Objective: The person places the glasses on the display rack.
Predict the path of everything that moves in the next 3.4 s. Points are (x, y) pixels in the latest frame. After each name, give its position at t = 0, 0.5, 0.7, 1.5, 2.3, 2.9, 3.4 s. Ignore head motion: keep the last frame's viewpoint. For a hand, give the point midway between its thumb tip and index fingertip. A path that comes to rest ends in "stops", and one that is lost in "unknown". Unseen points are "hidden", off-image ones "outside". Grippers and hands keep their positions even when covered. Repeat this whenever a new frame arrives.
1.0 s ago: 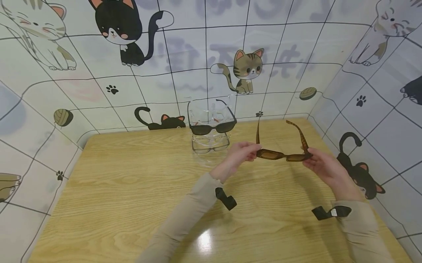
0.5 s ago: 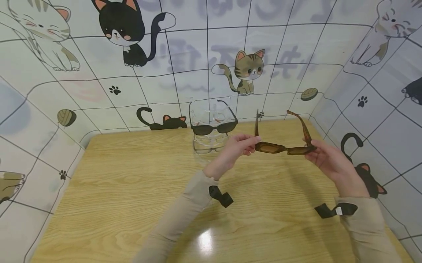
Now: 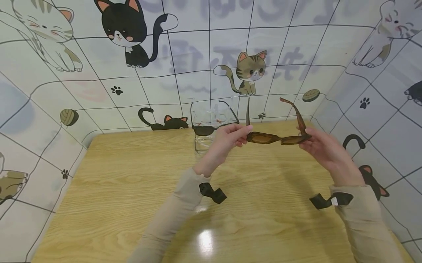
brown tortoiseshell sunglasses: (279, 139) (262, 126) (255, 122) (223, 111) (218, 113) stops
left hand: (253, 130) (234, 119) (228, 116) (196, 108) (193, 108) stops
right hand: (305, 130) (286, 115) (279, 111) (247, 101) (242, 105) stops

